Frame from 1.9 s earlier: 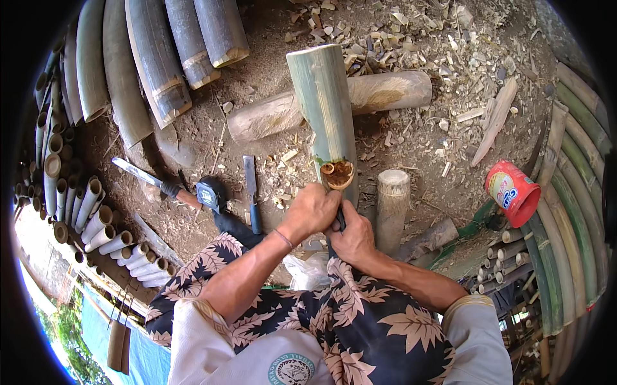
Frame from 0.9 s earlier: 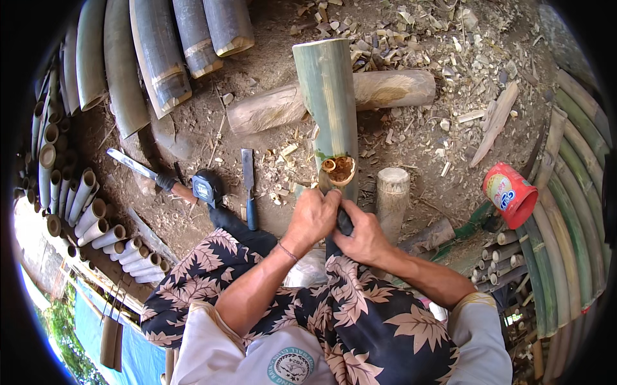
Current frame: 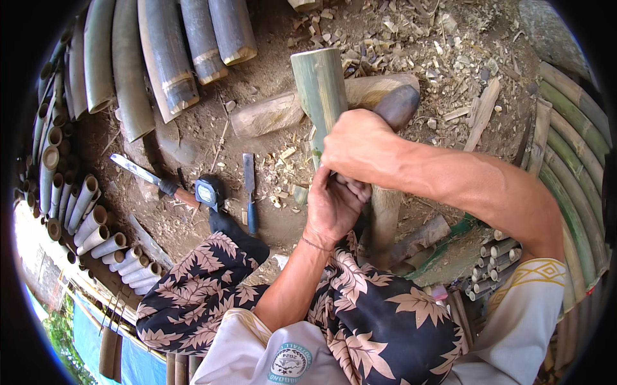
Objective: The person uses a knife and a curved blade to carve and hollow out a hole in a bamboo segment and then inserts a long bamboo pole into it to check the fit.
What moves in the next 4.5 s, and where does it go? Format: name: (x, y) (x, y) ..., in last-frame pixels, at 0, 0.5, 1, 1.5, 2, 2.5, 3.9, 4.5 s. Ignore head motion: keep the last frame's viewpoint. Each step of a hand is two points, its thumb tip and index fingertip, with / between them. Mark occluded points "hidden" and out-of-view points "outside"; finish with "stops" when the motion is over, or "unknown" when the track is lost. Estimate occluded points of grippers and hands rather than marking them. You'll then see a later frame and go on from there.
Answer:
dark-handled curved carving knife: (371, 135) (327, 211) (313, 178) (301, 191) (338, 209) (302, 207) (388, 200) (366, 195)
left hand: (329, 161)/(353, 161) (319, 245)/(308, 220) (281, 187)/(278, 176) (268, 190)/(269, 184) (336, 241)/(331, 230) (267, 216)/(272, 207) (388, 248)/(376, 206) (364, 186)/(380, 200)
right hand: (358, 169)/(359, 165) (321, 202)/(320, 215) (339, 165)/(316, 167) (327, 185)/(309, 181) (334, 198)/(332, 203) (316, 196)/(300, 198) (367, 226)/(376, 193) (387, 206)/(379, 195)

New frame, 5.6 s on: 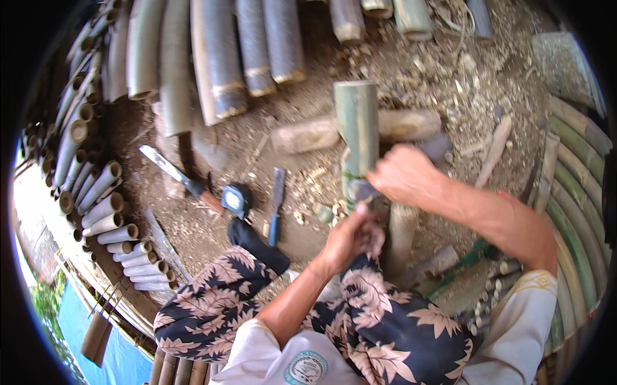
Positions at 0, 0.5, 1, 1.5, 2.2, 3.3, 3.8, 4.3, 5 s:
dark-handled curved carving knife: (400, 168) (451, 180) (455, 189) stops
long dark gray bamboo pole: (223, 53) (220, 12) (247, 209) (323, 384) outside outside outside (503, 383) (486, 313)
left hand: (361, 205)/(383, 217) (264, 112)/(241, 99) (244, 239)/(257, 215) unknown
right hand: (386, 182)/(387, 180) (448, 192)/(461, 178) (299, 279)/(293, 233) (399, 240)/(426, 219) (390, 252)/(413, 227) unknown

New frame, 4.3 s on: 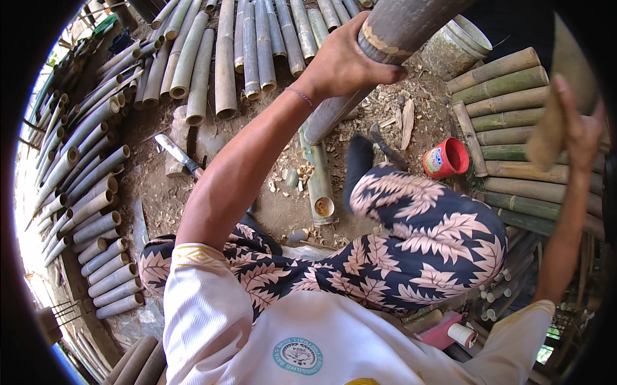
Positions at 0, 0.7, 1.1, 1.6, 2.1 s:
long dark gray bamboo pole: (381, 43) (403, 104) (380, 112) (332, 49) (241, 79)
left hand: (401, 81)/(386, 29) (357, 132)/(344, 98) (366, 132)/(354, 100) (334, 73)/(310, 60) (238, 87)/(213, 77)

